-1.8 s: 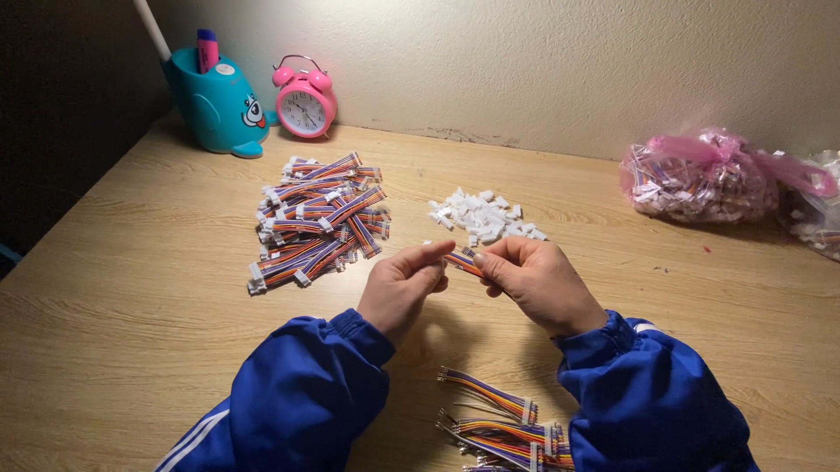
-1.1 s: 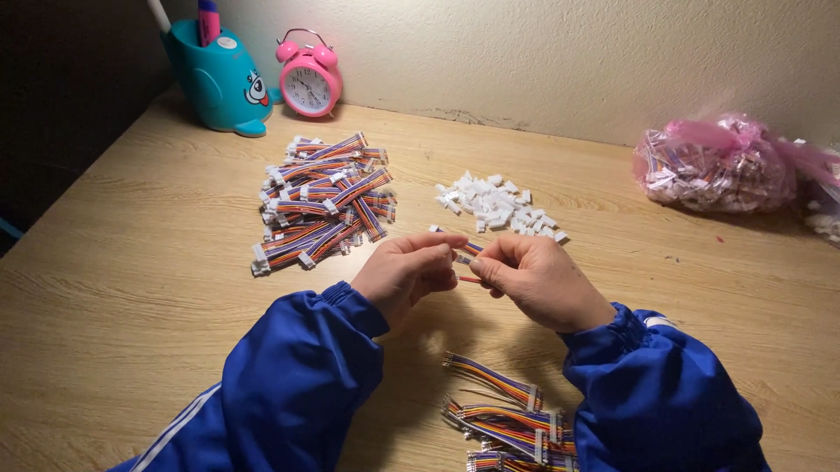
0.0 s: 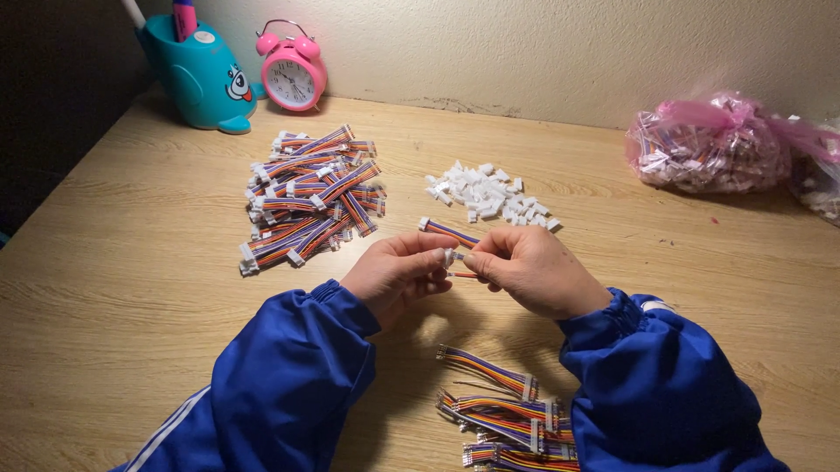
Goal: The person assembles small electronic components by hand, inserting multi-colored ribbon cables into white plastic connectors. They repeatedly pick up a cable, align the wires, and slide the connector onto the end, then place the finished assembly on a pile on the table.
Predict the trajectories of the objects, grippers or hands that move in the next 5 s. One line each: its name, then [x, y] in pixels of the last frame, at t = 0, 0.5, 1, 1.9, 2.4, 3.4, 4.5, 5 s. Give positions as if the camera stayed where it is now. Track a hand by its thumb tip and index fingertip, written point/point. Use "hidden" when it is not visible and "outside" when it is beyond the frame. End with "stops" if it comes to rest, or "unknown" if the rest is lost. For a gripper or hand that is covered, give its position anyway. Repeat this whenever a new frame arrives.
left hand: [446, 255]/[455, 243] [446, 257]/[453, 244] [451, 261]/[456, 247] [449, 269]/[456, 250] [447, 270]/[457, 255] [453, 268]/[456, 246] [455, 270]/[457, 253] [453, 262]/[456, 249]
right hand: [470, 262]/[472, 267] [471, 266]/[473, 271] [472, 269]/[476, 274] [464, 273]/[470, 278] [461, 277]/[467, 282] [473, 274]/[476, 279] [470, 278]/[476, 284] [470, 270]/[476, 275]

